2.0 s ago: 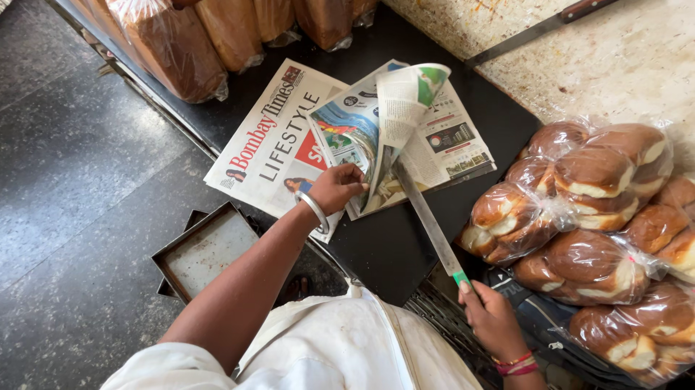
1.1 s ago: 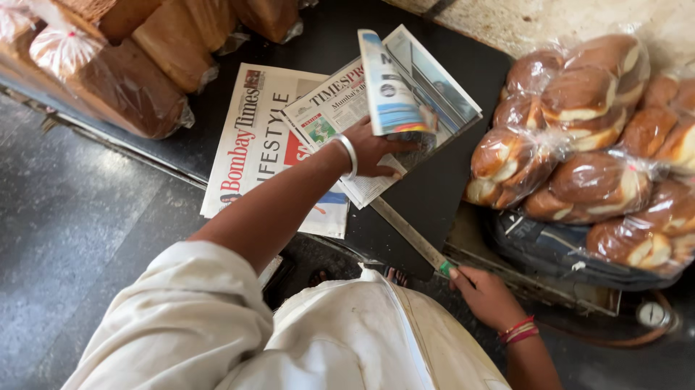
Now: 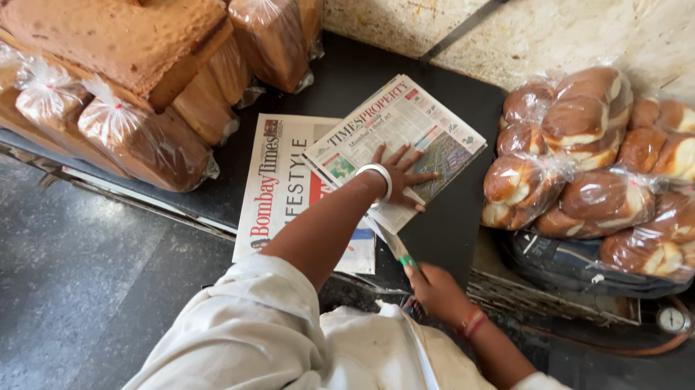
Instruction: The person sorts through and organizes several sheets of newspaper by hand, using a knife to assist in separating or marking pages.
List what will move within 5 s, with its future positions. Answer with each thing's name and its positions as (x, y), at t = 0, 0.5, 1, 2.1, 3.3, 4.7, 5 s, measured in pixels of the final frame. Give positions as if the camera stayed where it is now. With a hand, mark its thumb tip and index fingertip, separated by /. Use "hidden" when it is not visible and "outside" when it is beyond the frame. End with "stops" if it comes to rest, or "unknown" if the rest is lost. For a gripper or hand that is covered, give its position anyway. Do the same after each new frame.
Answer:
long knife with green handle: (389, 238) (380, 235) (372, 233) (329, 177) (532, 211) (471, 155) (473, 123)
Times Property newspaper section: (393, 146) (398, 148) hidden (396, 142) (408, 142) (397, 137) (315, 127)
right hand: (407, 266)/(411, 286) (390, 267)/(397, 285) (371, 246)/(380, 262) (362, 230)/(362, 246) (567, 289)/(566, 303) (485, 220)/(478, 225) (472, 199)/(467, 200)

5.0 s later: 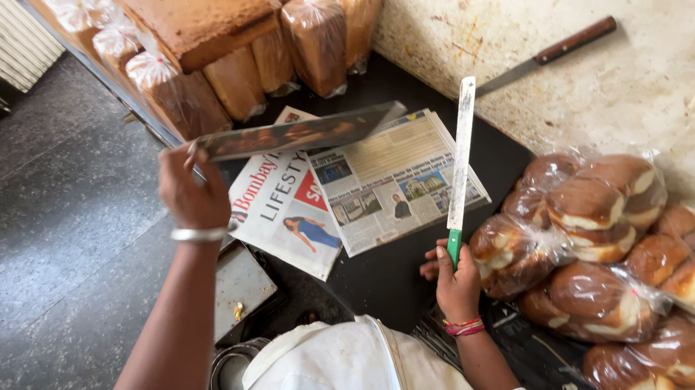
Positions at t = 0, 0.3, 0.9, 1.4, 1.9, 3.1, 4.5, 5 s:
long knife with green handle: (460, 173) (383, 171) (298, 205) (569, 101) (440, 174) (435, 212) (440, 275) (432, 267)
Times Property newspaper section: (299, 132) (256, 177) (290, 165) (281, 159) (286, 176) (279, 167) stops
newspaper section with yellow text panel: (391, 182) (391, 182) (391, 182) (443, 142) (381, 175) (409, 172) (402, 163) (379, 172)
left hand: (199, 154)/(198, 156) (268, 243)/(267, 242) (269, 241)/(267, 217) (273, 241)/(270, 216) (293, 238)/(283, 232) (358, 246)/(362, 221) (360, 223)/(356, 213) (376, 230)/(376, 228)
right hand: (438, 248)/(435, 247) (374, 246)/(391, 223) (359, 243)/(361, 231) (513, 189)/(515, 198) (432, 232)/(433, 236) (436, 283)/(434, 281) (456, 343)/(456, 338) (449, 321)/(457, 324)

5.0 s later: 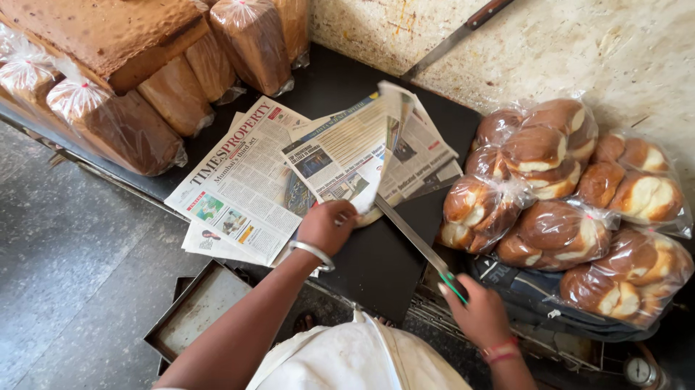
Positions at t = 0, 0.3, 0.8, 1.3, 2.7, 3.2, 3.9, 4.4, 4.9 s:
long knife with green handle: (416, 241) (402, 235) (411, 242) (396, 252) (357, 264) (322, 257) (318, 252) (295, 230) (287, 227)
newspaper section with yellow text panel: (347, 157) (352, 150) (369, 148) (368, 149) (355, 160) (350, 158) (350, 158) (347, 159) (350, 166)
left hand: (355, 217)/(355, 215) (377, 189)/(379, 176) (391, 197)/(396, 172) (390, 200)/(396, 170) (343, 199)/(356, 168) (340, 201)/(355, 170) stops
right hand: (443, 287)/(450, 288) (417, 274)/(433, 267) (442, 285)/(447, 279) (423, 299)/(415, 315) (378, 294)/(374, 320) (333, 282)/(329, 304) (329, 284)/(326, 304) (300, 254)/(296, 275) (289, 255)/(289, 276)

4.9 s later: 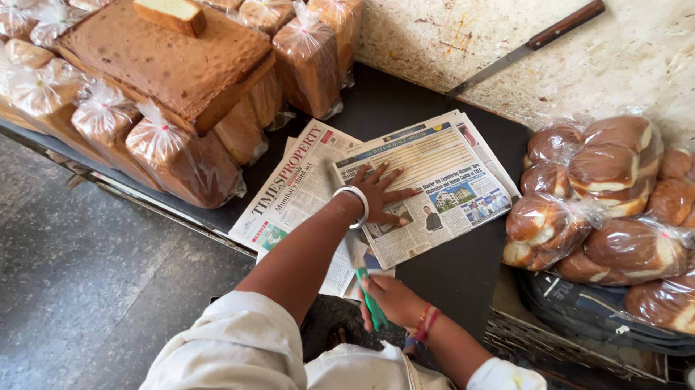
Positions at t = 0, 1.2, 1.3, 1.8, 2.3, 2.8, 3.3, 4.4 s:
long knife with green handle: (355, 249) (491, 207) (494, 204) (504, 191) (508, 209) (520, 222) (559, 199) (521, 217)
newspaper section with yellow text panel: (424, 190) (423, 184) (415, 185) (299, 211) (304, 205) (293, 205) stops
newspaper section with red and blue photos: (483, 149) (483, 149) (483, 149) (483, 149) (483, 149) (430, 166) (452, 141) (407, 154)
left hand: (405, 226)/(416, 192) (401, 247)/(410, 228) (394, 230)/(398, 215) (334, 285)/(331, 267) (357, 267)/(350, 247) (421, 222)/(419, 220) (484, 146)/(475, 146) (436, 207)/(426, 209)
right hand: (360, 278)/(360, 299) (563, 265)/(545, 277) (559, 257)/(539, 270) (543, 238)/(527, 247) (543, 252)/(526, 262) (552, 264)/(534, 275) (576, 251)/(551, 258) (549, 266)/(528, 276)

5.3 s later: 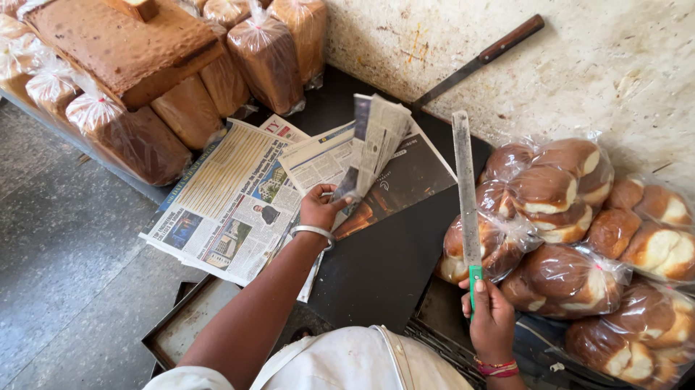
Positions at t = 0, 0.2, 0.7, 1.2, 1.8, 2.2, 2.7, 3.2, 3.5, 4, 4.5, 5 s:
long knife with green handle: (468, 211) (459, 206) (403, 229) (401, 253) (386, 302) (407, 279) (417, 293) (428, 307) (435, 316) (424, 303) (423, 289) (436, 288)
newspaper section with red and blue photos: (364, 163) (353, 157) (362, 165) (363, 166) (367, 178) (376, 169) (369, 176) (364, 177) stops
left hand: (348, 200)/(339, 192) (352, 200)/(344, 200) (339, 188)/(339, 192) (369, 206)/(367, 202) (383, 236)/(409, 208) (395, 239)/(416, 205) (387, 229)/(403, 202) (383, 233)/(400, 203) (380, 237)/(400, 203) (376, 223)/(387, 218) (375, 218)/(383, 214) (373, 219)/(381, 213)
right hand: (478, 283)/(461, 287) (473, 279)/(456, 284) (441, 289)/(435, 299) (439, 294)/(432, 316) (425, 334)/(424, 350) (435, 304)/(442, 327) outside outside outside (480, 377)/(484, 373) (473, 348)/(481, 354) (478, 347)/(488, 358)

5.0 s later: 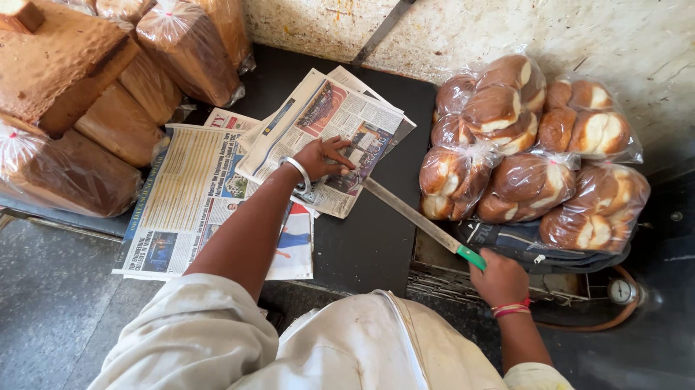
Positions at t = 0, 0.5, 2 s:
long knife with green handle: (421, 222) (378, 241) (324, 237)
left hand: (346, 177)/(352, 169) (358, 199)/(369, 162) (324, 182)/(334, 152)
right hand: (472, 259)/(483, 266) (405, 274)/(418, 276) (346, 272)/(365, 267)

